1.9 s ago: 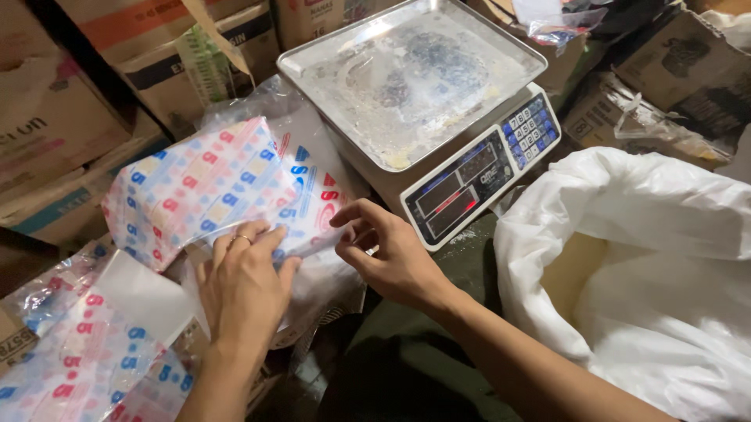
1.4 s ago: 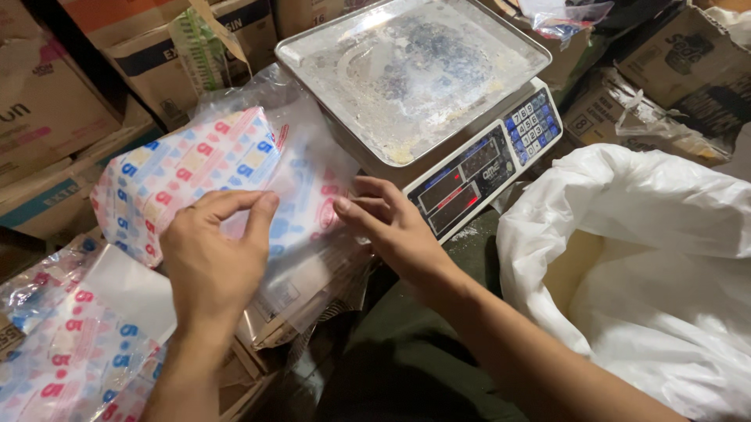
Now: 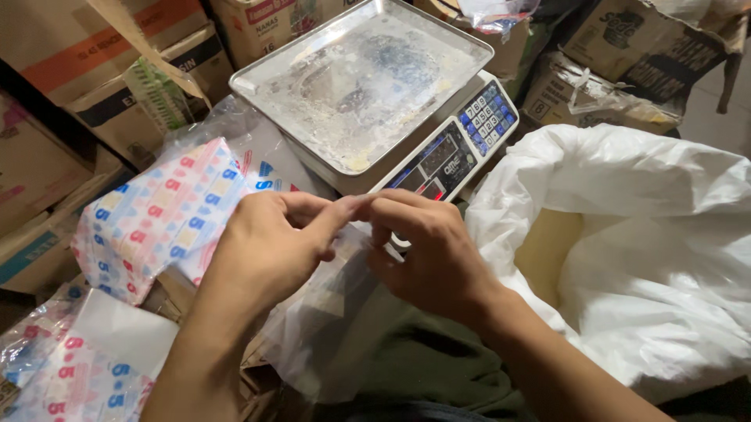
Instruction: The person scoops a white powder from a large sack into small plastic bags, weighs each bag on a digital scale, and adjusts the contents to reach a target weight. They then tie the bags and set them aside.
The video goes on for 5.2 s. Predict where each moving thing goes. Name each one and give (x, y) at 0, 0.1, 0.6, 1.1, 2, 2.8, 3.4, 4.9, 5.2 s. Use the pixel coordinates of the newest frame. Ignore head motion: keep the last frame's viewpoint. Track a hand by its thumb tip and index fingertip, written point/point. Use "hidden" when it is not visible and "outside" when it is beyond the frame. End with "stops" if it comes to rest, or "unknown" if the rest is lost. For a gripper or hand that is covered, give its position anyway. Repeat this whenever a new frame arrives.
small clear plastic bag: (329, 293) (338, 292) (392, 248) (420, 222) (529, 191) (503, 152) (586, 181) (573, 130) (572, 129)
left hand: (353, 202)/(338, 225) (359, 218)/(342, 228) (402, 230)/(383, 233) (371, 195)/(385, 197) (499, 201)/(516, 192) (531, 206)/(516, 159) (576, 275)/(589, 228) (570, 201)/(563, 171) (567, 201)/(558, 173)
right hand: (373, 247)/(360, 223) (378, 252)/(393, 246) (414, 209)/(396, 215) (471, 205)/(455, 202) (516, 215)/(524, 202) (532, 238)/(538, 237) (487, 272)/(488, 262) (546, 259)/(543, 217) (518, 296)/(507, 269)

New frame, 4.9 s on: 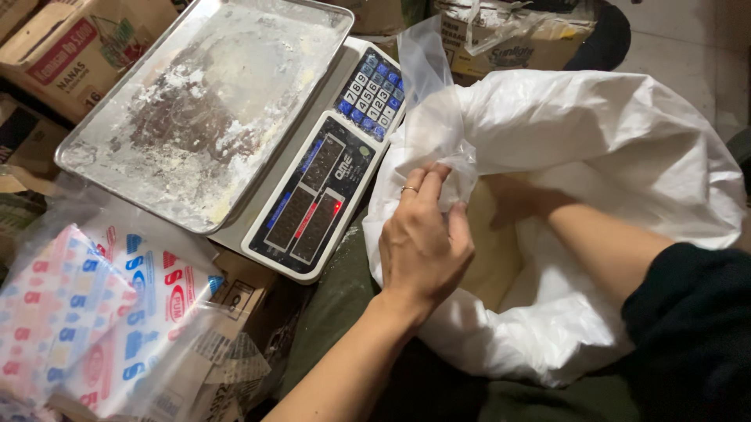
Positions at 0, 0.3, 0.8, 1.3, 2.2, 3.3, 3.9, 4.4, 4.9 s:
small clear plastic bag: (434, 117) (432, 115) (430, 115) (431, 118) (433, 122) (440, 142) (413, 157) (425, 174) (543, 212)
clear plastic scoop cup: hidden hidden hidden (484, 258) (485, 273) (477, 277) (483, 261) (527, 233) (630, 209)
left hand: (457, 203)/(443, 165) (453, 205)/(439, 168) (452, 205)/(438, 170) (452, 206)/(435, 169) (460, 206)/(442, 171) (436, 226)/(445, 177) (407, 221)/(422, 181) (403, 218)/(422, 166) (547, 218)/(542, 218)
right hand: (491, 226)/(479, 181) (469, 277)/(455, 248) (482, 302)/(470, 295) (506, 234)/(477, 224) (492, 274)/(474, 227) (483, 301)/(474, 286) (519, 245)/(496, 227) (591, 240)/(547, 203) (748, 214)/(681, 180)

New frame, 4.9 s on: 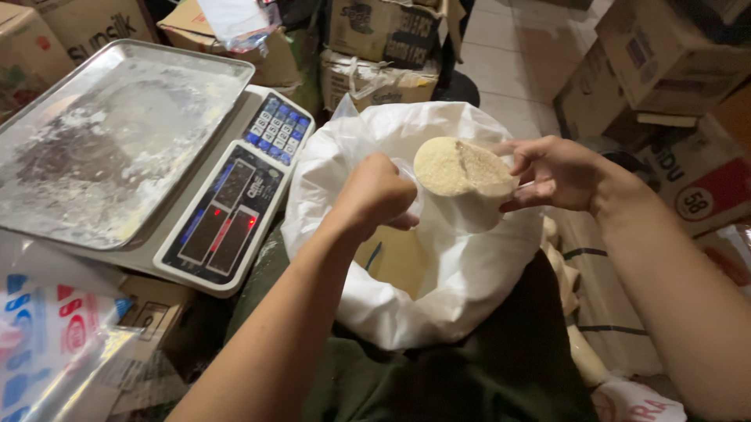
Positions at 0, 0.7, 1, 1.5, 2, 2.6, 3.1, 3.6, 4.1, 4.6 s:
small clear plastic bag: (401, 188) (415, 229) (399, 229) (399, 229) (415, 220) (423, 226) (424, 228) (429, 234) (434, 241) (433, 248)
clear plastic scoop cup: (462, 182) (508, 180) (490, 191) (482, 182) (494, 153) (501, 139) (502, 129) (503, 128) (511, 130) (527, 134)
left hand: (402, 189)/(405, 195) (450, 165)/(452, 147) (411, 192)/(407, 205) (405, 192)/(402, 197) (453, 190)/(438, 160) (452, 183)/(449, 172) (447, 174)/(435, 141) (447, 178)/(434, 140) (447, 176)/(443, 140) (447, 185)/(446, 149)
right hand: (517, 168)/(488, 159) (556, 157)/(538, 155) (546, 184)/(513, 173) (538, 173)/(519, 164) (521, 131)/(529, 118) (478, 121)/(522, 75) (468, 115)/(515, 61) (466, 112)/(514, 55) (478, 110)/(528, 54) (508, 114)/(556, 57)

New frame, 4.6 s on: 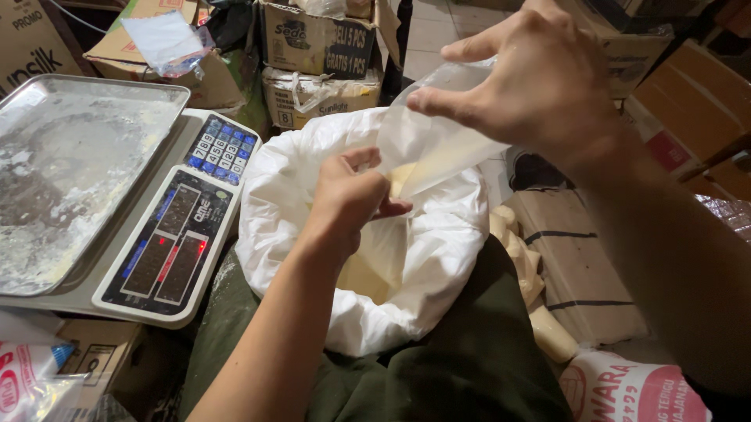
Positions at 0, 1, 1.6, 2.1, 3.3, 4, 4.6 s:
small clear plastic bag: (380, 249) (358, 243) (334, 241) (350, 251) (372, 262) (367, 256) (355, 201)
clear plastic scoop cup: (444, 129) (413, 104) (386, 209) hidden hidden hidden hidden
left hand: (383, 186)/(381, 152) (342, 195)/(342, 164) (309, 209)/(310, 177) (335, 214)/(338, 190) (343, 252)/(337, 262) (337, 235)/(324, 229) (312, 167)/(309, 154)
right hand: (420, 112)/(458, 56) (404, 123)/(424, 39) (376, 229)/(381, 163) (363, 225)/(367, 215) (389, 239)/(393, 217) (395, 227)/(398, 205) (386, 143)/(387, 120)

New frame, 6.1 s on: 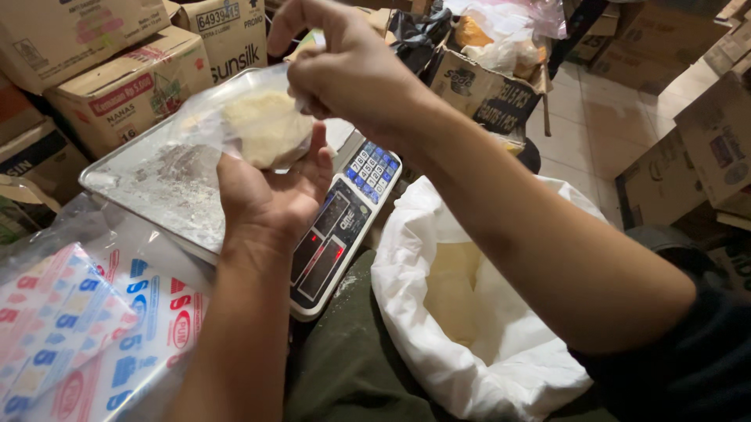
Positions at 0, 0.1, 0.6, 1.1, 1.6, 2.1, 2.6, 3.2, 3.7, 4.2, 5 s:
small clear plastic bag: (261, 123) (262, 139) (254, 140) (267, 142) (267, 151) (265, 148) (256, 159) (260, 164) stops
left hand: (236, 125)/(284, 107) (242, 139)/(286, 120) (251, 138)/(274, 121) (239, 138)/(273, 120) (208, 135)/(229, 146) (227, 182)/(224, 172) (187, 195)/(191, 184) (212, 224)/(193, 179) (302, 223)/(301, 194) (372, 244)/(376, 217) (423, 286)/(392, 236)
right hand: (298, 79)/(284, 46) (291, 105)/(273, 73) (283, 146)/(284, 129) (286, 170)/(274, 154) (289, 189)/(285, 177) (282, 190)/(292, 180) (277, 209)/(284, 184) (452, 193)/(462, 177) (496, 262)/(497, 253) (409, 326)/(404, 321) (444, 345)/(442, 338)

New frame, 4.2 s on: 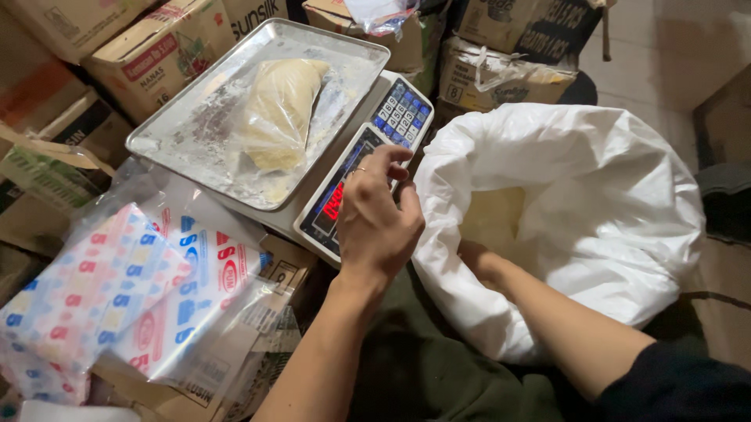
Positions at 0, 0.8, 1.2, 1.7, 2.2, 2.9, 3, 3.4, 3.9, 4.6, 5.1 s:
small clear plastic bag: (279, 114) (279, 114) (279, 114) (279, 114) (279, 114) (283, 103) (278, 107) (288, 98) (417, 123) (473, 180) (467, 199)
left hand: (403, 185)/(406, 155) (460, 228)/(425, 177) (432, 201)/(408, 173) (386, 200)/(379, 184) (259, 167)/(213, 132) (249, 147)/(247, 154) (246, 142)/(252, 152) (234, 46)/(251, 78) outside/(353, 35) (472, 89)/(445, 139) (522, 122)/(490, 135)
right hand: (448, 270)/(443, 265) (485, 287)/(482, 280) (493, 240)/(483, 237) (475, 190)/(472, 190) (335, 179)/(353, 141) (299, 143)/(309, 169) (301, 135)/(307, 162) (315, 33)/(316, 72) outside (584, 147)/(564, 80) (461, 180)/(474, 199)

